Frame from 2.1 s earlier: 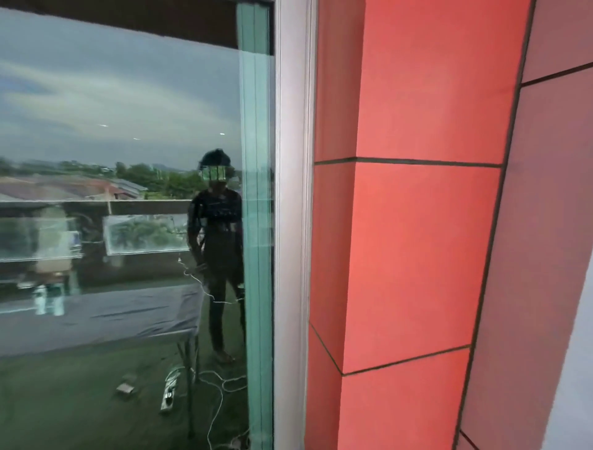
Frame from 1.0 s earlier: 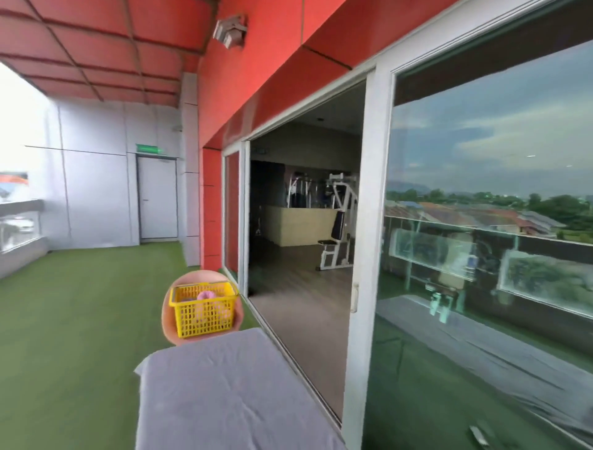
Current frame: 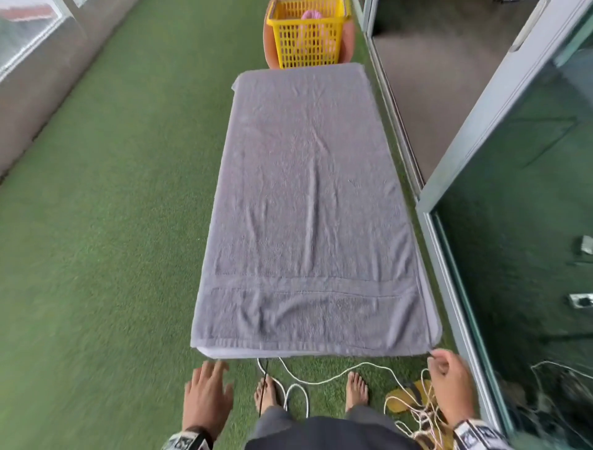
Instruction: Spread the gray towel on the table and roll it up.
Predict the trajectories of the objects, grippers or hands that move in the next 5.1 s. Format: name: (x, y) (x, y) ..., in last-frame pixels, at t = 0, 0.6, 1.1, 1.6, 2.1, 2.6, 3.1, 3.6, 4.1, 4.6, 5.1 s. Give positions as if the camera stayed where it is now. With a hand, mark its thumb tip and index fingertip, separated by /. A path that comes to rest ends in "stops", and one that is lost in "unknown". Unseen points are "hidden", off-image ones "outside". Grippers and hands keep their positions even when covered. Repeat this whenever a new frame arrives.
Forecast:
gray towel: (312, 199) (312, 204) (311, 204) (313, 205) (314, 202) (312, 193) (311, 196) (313, 207) (313, 213) (313, 210) (313, 207)

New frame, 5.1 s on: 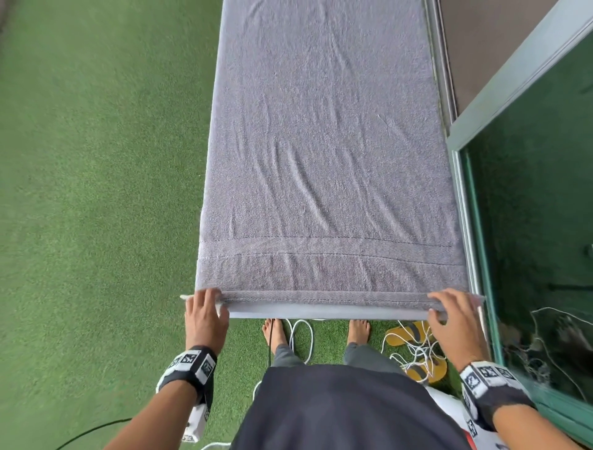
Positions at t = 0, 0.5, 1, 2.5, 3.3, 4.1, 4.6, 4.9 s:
gray towel: (329, 147) (331, 139) (330, 140) (330, 132) (331, 128) (330, 129) (330, 139) (330, 140)
left hand: (223, 310)/(220, 299) (209, 298)/(215, 300) (221, 295)/(223, 285) (224, 284)/(229, 292) (219, 285)/(230, 281) (221, 280)/(233, 270) (220, 281)/(226, 275) (227, 305)/(241, 283)
right hand: (428, 316)/(428, 299) (450, 300)/(440, 297) (440, 290)/(439, 292) (434, 296)/(429, 298) (434, 281)/(426, 267) (428, 286)/(422, 270) (441, 294)/(436, 285) (429, 313)/(423, 294)

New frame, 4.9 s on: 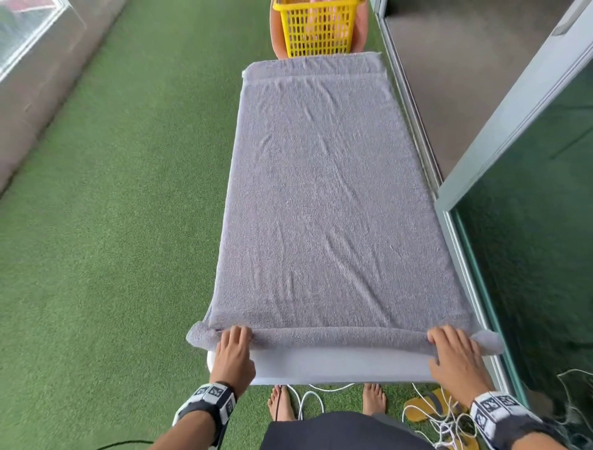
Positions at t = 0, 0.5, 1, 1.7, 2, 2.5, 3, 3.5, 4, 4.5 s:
gray towel: (332, 209) (333, 217) (332, 215) (331, 217) (330, 218) (330, 232) (330, 241) (331, 241) (331, 241) (335, 252)
left hand: (238, 370)/(252, 346) (242, 340)/(248, 350) (235, 367)/(245, 347) (252, 368)/(252, 342) (237, 340)/(246, 333) (253, 370)/(254, 363) (253, 381)/(254, 367) (258, 396)/(253, 359) (249, 367)/(256, 341) (269, 362)/(269, 367)
right hand: (442, 374)/(433, 352) (435, 343)/(432, 355) (430, 356)/(422, 333) (426, 365)/(422, 342) (423, 329)/(416, 318) (424, 377)/(419, 361) (422, 382)/(417, 363) (421, 401)/(417, 368) (412, 358)/(412, 327) (437, 373)/(431, 357)

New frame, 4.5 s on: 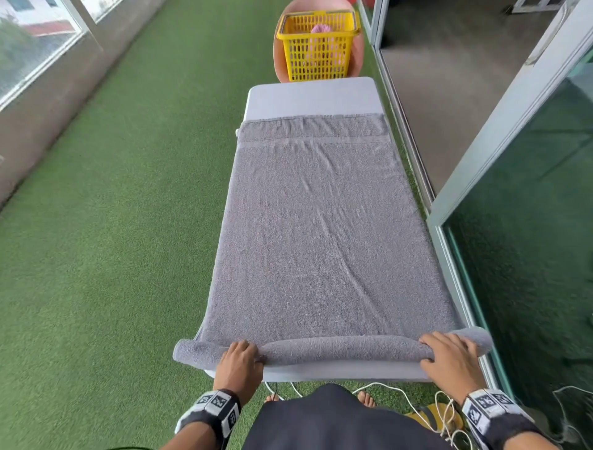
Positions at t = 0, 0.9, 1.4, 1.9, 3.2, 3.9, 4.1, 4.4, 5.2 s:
gray towel: (327, 252) (326, 248) (325, 250) (331, 257) (330, 276) (328, 276) (327, 274) (328, 270) (326, 262)
left hand: (260, 357)/(261, 362) (233, 347)/(238, 328) (227, 343)/(237, 320) (257, 338)/(269, 330) (252, 369)/(260, 356) (226, 348)/(227, 325) (243, 364)/(240, 330) (238, 342)/(239, 334) (261, 343)/(250, 310)
right hand: (423, 371)/(418, 355) (418, 327)/(410, 312) (418, 325)/(405, 308) (444, 357)/(430, 331) (456, 370)/(445, 354) (424, 337)/(419, 318) (416, 368)/(414, 328) (419, 348)/(410, 327) (395, 337)/(398, 306)

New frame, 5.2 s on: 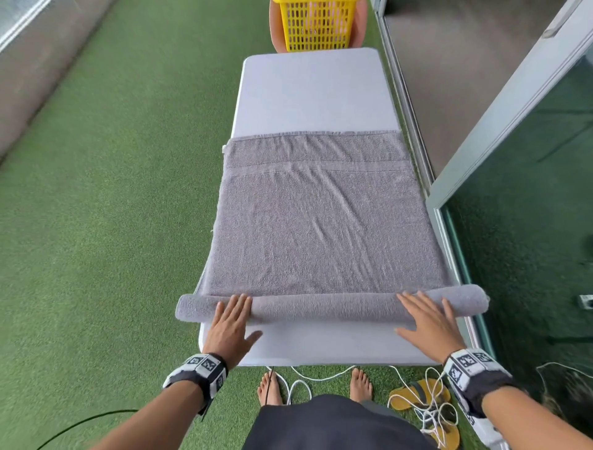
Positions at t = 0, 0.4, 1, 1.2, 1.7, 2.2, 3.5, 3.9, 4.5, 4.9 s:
gray towel: (326, 249) (325, 238) (324, 252) (326, 268) (327, 277) (326, 280) (325, 302) (327, 301) (325, 269) (321, 261)
left hand: (260, 329)/(248, 297) (247, 288)/(248, 270) (264, 317)/(255, 289) (256, 328)/(254, 311) (257, 331)/(256, 313) (251, 333)/(252, 310) (247, 310)/(247, 301) (253, 321)/(252, 305) (231, 279)/(234, 258) (288, 301)/(278, 308)
right hand: (394, 324)/(397, 293) (394, 278)/(391, 264) (388, 304)/(393, 283) (403, 324)/(397, 305) (395, 332)/(392, 311) (399, 324)/(393, 299) (393, 317)/(388, 295) (393, 318)/(384, 292) (400, 286)/(405, 259) (345, 302)/(364, 296)

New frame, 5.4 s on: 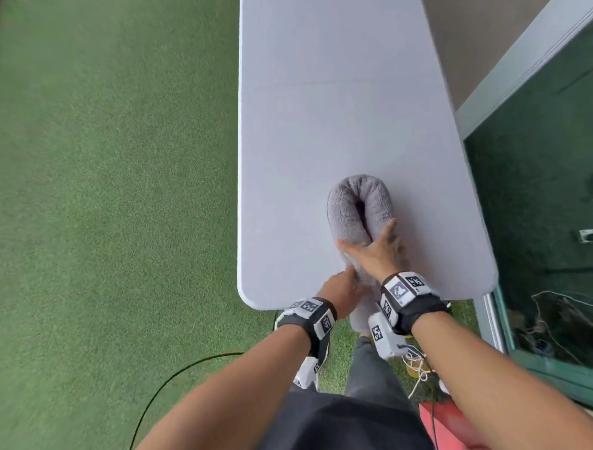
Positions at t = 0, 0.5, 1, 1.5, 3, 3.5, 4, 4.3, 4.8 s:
gray towel: (359, 227) (360, 236) hidden hidden hidden hidden outside outside outside
left hand: (362, 283)/(353, 275) (224, 381)/(225, 380) unknown
right hand: (338, 243)/(397, 221) (352, 255)/(379, 212) unknown

